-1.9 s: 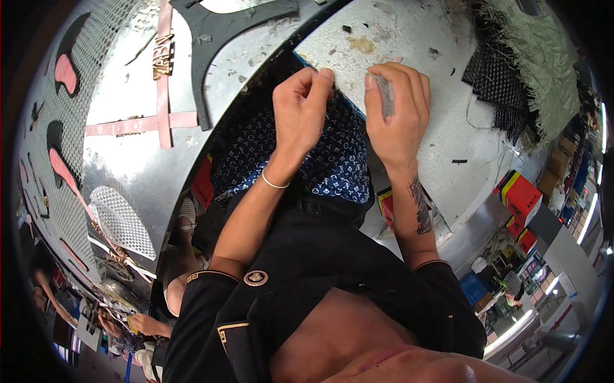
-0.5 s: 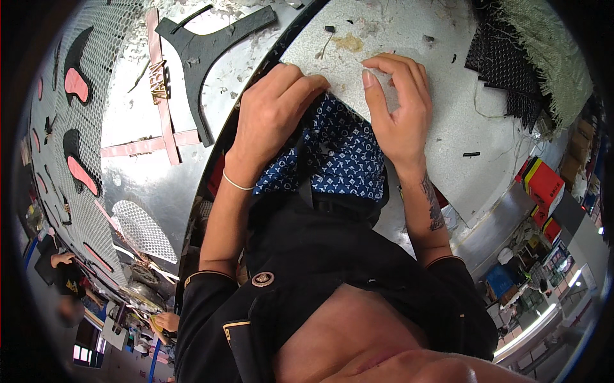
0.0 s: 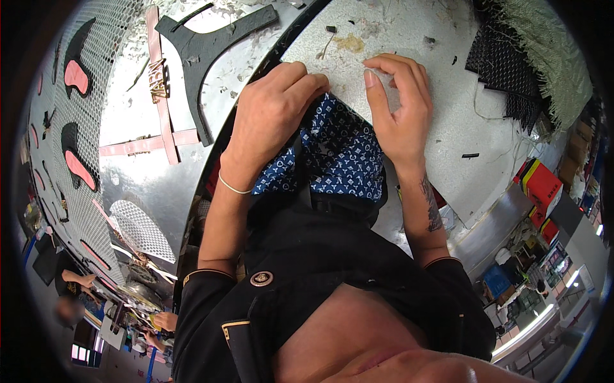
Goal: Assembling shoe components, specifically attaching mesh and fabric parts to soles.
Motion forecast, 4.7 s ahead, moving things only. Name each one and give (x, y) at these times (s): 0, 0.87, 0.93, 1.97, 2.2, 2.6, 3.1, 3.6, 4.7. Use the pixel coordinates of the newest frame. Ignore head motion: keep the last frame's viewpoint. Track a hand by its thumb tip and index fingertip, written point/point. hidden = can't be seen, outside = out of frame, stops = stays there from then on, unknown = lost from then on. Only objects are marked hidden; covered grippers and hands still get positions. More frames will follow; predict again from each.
clear crumpled adhesive scrap: hidden hidden hidden hidden (333, 103) (354, 140) (361, 134) (368, 128) hidden
left hand: (319, 93)/(320, 83) (325, 87)/(319, 112) (325, 88)/(319, 113) (321, 102)/(320, 127) (330, 117)/(323, 131) (345, 154)/(338, 154) (348, 113)/(353, 118) (367, 141)/(364, 147) (325, 113)/(328, 130)

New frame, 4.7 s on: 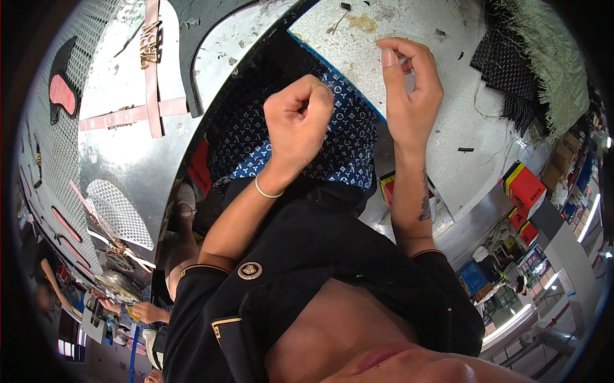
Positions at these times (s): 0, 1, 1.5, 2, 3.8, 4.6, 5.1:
clear crumpled adhesive scrap: hidden hidden hidden hidden hidden (271, 105) (293, 115)
left hand: (328, 91)/(330, 109) (365, 103)/(362, 109) (344, 101)/(344, 103) (325, 71)/(329, 72) (261, 60)/(268, 62) (284, 129)/(298, 139) (304, 160)/(302, 165)
right hand: (383, 58)/(384, 47) (383, 57)/(385, 47) (384, 57)/(385, 47) (385, 56)/(385, 47) (385, 56)/(384, 46) (394, 68)/(390, 55) (268, 111)/(257, 107)

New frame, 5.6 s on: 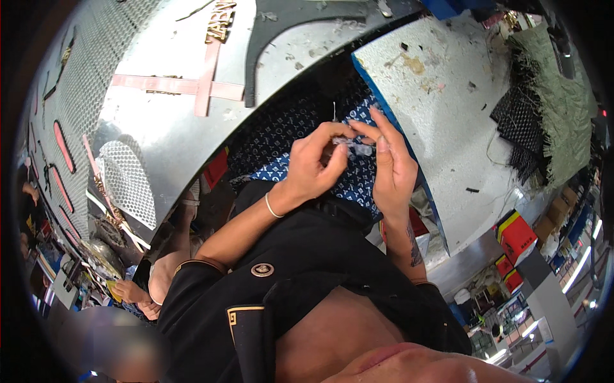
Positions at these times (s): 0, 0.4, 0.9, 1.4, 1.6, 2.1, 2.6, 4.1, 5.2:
clear crumpled adhesive scrap: (353, 146) (368, 145) (389, 143) (413, 141) (450, 124) hidden hidden hidden hidden
left hand: (344, 146)/(349, 137) (385, 154)/(401, 127) (383, 166)/(422, 137) (409, 144)/(431, 103) (404, 151)/(431, 107) (318, 129)/(329, 112) (318, 120)/(330, 109) (315, 117)/(329, 110) (319, 113)/(326, 112)
right hand: (382, 139)/(372, 113) (415, 119)/(383, 95) (449, 111)/(441, 115) (417, 146)/(401, 125) (446, 119)/(431, 108) (433, 72)/(459, 48) (380, 45)/(389, 43) (369, 49)/(378, 43) (337, 72)/(327, 70)

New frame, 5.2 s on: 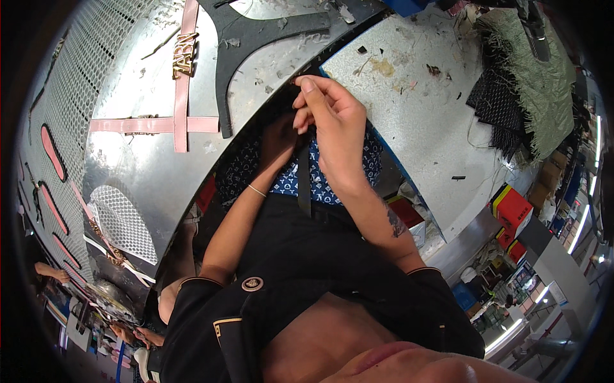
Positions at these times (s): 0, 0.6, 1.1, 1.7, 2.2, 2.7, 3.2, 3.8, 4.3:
right hand: (302, 88)/(292, 86) (310, 83)/(318, 71) (316, 83)/(318, 78) (314, 80)/(319, 87) (311, 86)/(305, 91) (303, 70)/(289, 86) (307, 70)/(293, 86) (397, 80)/(381, 84) outside

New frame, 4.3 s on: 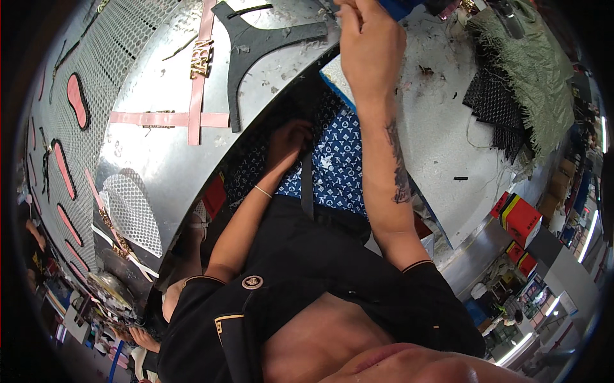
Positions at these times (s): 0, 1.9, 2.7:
black mesh panel: hidden (418, 98) (479, 100)
left hand: (297, 136)/(309, 129) (402, 194)/(416, 153) (430, 16)/(460, 67)
right hand: (350, 10)/outside (440, 168)/(449, 157) (500, 173)/(499, 146)

